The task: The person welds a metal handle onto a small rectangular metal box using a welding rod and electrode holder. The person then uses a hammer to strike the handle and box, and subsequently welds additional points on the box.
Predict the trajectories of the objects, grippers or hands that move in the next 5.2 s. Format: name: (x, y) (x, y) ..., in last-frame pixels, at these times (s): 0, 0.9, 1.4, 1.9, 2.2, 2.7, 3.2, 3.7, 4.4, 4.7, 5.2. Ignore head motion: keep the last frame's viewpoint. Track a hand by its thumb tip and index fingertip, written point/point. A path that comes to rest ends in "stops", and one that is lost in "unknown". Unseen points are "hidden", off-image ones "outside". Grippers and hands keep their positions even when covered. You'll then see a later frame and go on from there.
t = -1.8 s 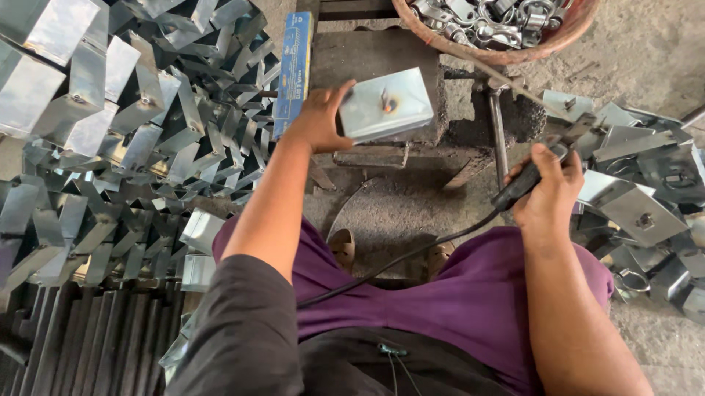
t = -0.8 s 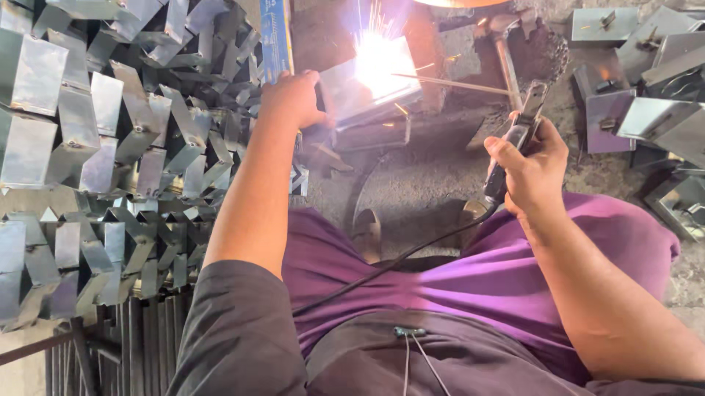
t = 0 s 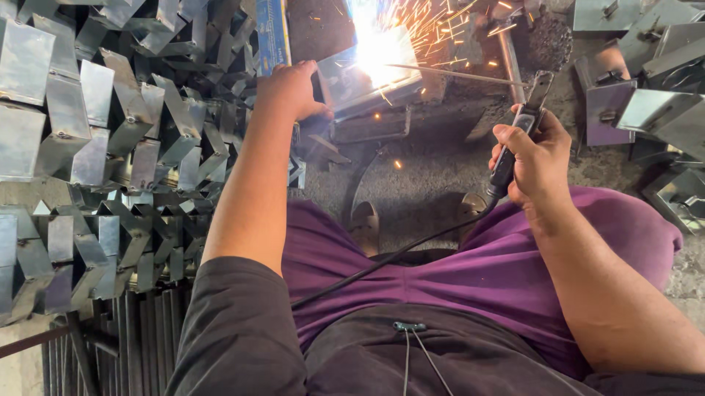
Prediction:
electrode holder with welding rod: (521, 134) (506, 138) (261, 291) (216, 290) (197, 292) (207, 279) (211, 266) (190, 274) (211, 266) (218, 265) (224, 261)
left hand: (327, 120)/(309, 68) (332, 116)/(310, 53) (417, 201)/(416, 183) (428, 188)/(430, 180) (428, 189)/(430, 180) (428, 193)/(429, 183) (429, 194)/(431, 182) (429, 193)/(432, 181) (426, 194)/(429, 183) stops
right hand: (503, 129)/(515, 110) (503, 119)/(518, 106) (372, 247)/(382, 202) (343, 242)/(331, 206) (341, 242)/(327, 208) (344, 235)/(336, 197) (343, 228)/(340, 187) (337, 234)/(332, 195) (345, 227)/(340, 190) (348, 224)/(343, 186) (348, 220)/(349, 178)

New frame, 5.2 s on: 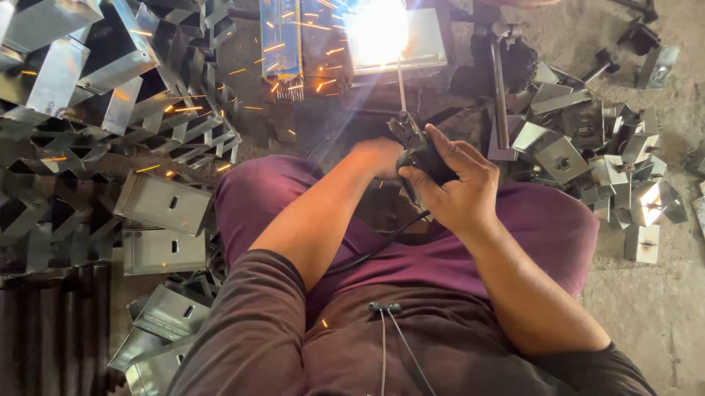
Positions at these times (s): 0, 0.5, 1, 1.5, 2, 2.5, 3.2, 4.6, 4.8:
rectangular metal box with weld spot: (397, 43) (397, 43) (397, 43) (525, 122) (550, 176) stops
electrode holder with welding rod: (420, 154) (620, 152) (567, 252) (582, 255) stops
left hand: (401, 176)/(398, 170) (404, 116)/(396, 91) (380, 85)/(384, 12) (574, 111)/(587, 74) (318, 113)/(310, 96) (114, 305)/(105, 314) (131, 361)/(123, 367) (413, 85)/(398, 85) (475, 56)/(465, 42)
right hand: (406, 168)/(431, 125) (658, 153)/(611, 137) (541, 255)/(528, 265) (543, 257)/(535, 268) (594, 217)/(589, 220) (358, 158)/(356, 151) (370, 150)/(371, 142) (451, 134)/(451, 124) (445, 139)/(446, 129)

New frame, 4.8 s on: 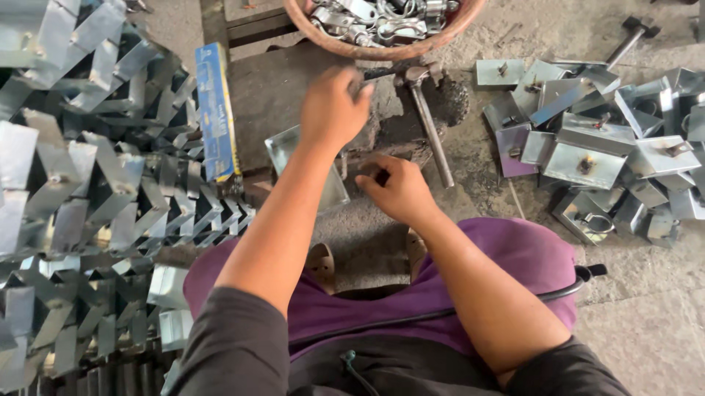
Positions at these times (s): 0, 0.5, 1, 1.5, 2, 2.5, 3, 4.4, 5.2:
rectangular metal box with slot: (306, 171) (306, 171) (306, 171) (306, 171) (306, 171) (306, 171) (313, 162) (273, 116) (293, 119)
metal ring handle: hidden (417, 41) (295, 144) (293, 142) (310, 148) (310, 153) (311, 153) (303, 97) (283, 101)
metal hammer: (427, 121) (427, 121) (427, 121) (418, 101) (456, 30) (342, 202) (392, 192) (400, 133) (433, 130)
left hand: (370, 90)/(358, 81) (438, 64)/(412, 38) (285, 117)/(291, 132) (289, 118)/(289, 125) (307, 127)/(300, 129) (311, 136)/(300, 134) (295, 136)/(291, 126) (270, 115)/(256, 125) (286, 102)/(287, 97)
right hand: (361, 180)/(365, 168) (379, 174)/(383, 155) (412, 132)/(415, 131) (425, 136)/(438, 110) (436, 144)/(440, 150) (364, 234)/(369, 230) (391, 219)/(403, 216) (417, 171)/(424, 144) (507, 171)/(524, 145)

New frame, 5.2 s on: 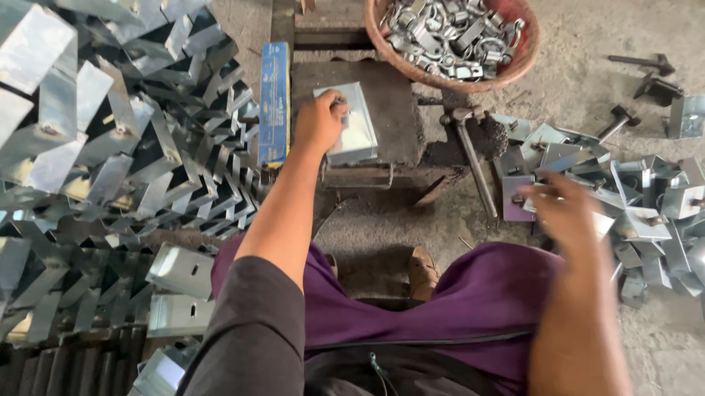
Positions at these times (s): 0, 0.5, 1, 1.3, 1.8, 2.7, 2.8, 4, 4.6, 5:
electrode holder with welding rod: hidden hidden (648, 213) (508, 174) (461, 171) (453, 176) (452, 175) (445, 185) stops
metal ring handle: (340, 107) (348, 111) (352, 114) (353, 115) (342, 113) (347, 111) (349, 112) (350, 111) hidden hidden
right hand: (533, 194)/(547, 175) (579, 284)/(560, 287) (689, 174)/(665, 172) (503, 167)/(520, 158) (440, 175)/(457, 158) (430, 184)/(450, 167) (428, 183)/(449, 170) (423, 189)/(440, 178) (421, 190)/(444, 185) (420, 189)/(444, 184)

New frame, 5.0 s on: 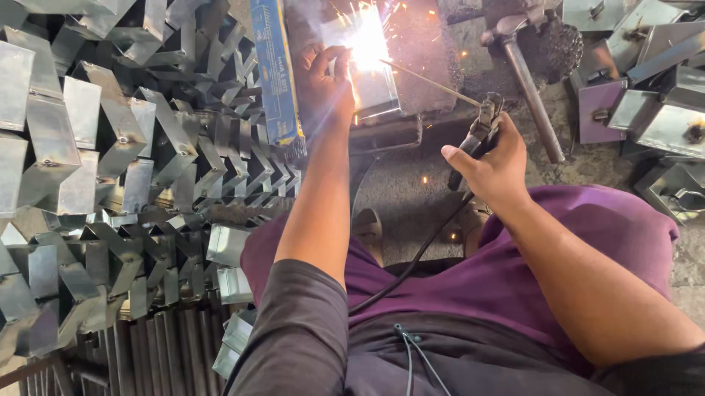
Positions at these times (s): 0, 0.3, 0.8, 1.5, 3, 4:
left hand: (348, 56)/(344, 55) (345, 56)/(343, 54) (350, 53)/(340, 51) (348, 53)/(341, 50) (346, 53)/(339, 50) (344, 54)/(325, 41)

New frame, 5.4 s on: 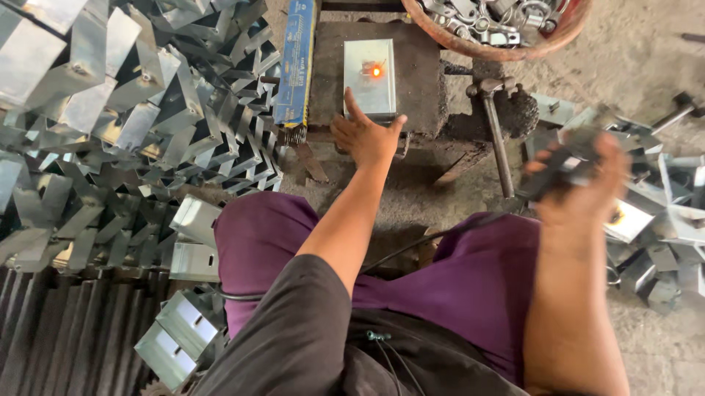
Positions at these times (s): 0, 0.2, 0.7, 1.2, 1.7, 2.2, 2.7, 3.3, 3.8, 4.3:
electrode holder with welding rod: (567, 165) (669, 245) (615, 313) (625, 311) (636, 308) (651, 305) stops
rectangular metal box with slot: (370, 79) (374, 74) (427, 97) (493, 133) (489, 132) (501, 139) (499, 139) (494, 154) (444, 128) (428, 133)
metal ring handle: hidden hidden (429, 75) (498, 109) (495, 135) (489, 156) (486, 155) (477, 160) (434, 127) (420, 131)
metal hammer: (497, 134) (497, 134) (497, 134) (497, 134) (497, 134) (497, 134) (497, 134) (497, 134) (497, 134) (512, 113)
left hand: (403, 118)/(345, 90) (396, 104)/(347, 90) (380, 139)/(443, 141) (420, 159)/(484, 169) (425, 159)/(485, 163) (431, 168)/(480, 165) (424, 163)/(477, 161) (409, 143)/(467, 170) (420, 130)/(391, 101) (399, 122)/(393, 109)
right hand: (603, 146)/(580, 141) outside/(682, 212) (624, 300)/(604, 305) (585, 152)/(649, 115) (497, 156)/(505, 136) (464, 205)/(475, 179) (459, 203)/(470, 177) (555, 136)/(576, 108) (491, 118)/(493, 132) (505, 131)/(527, 117)

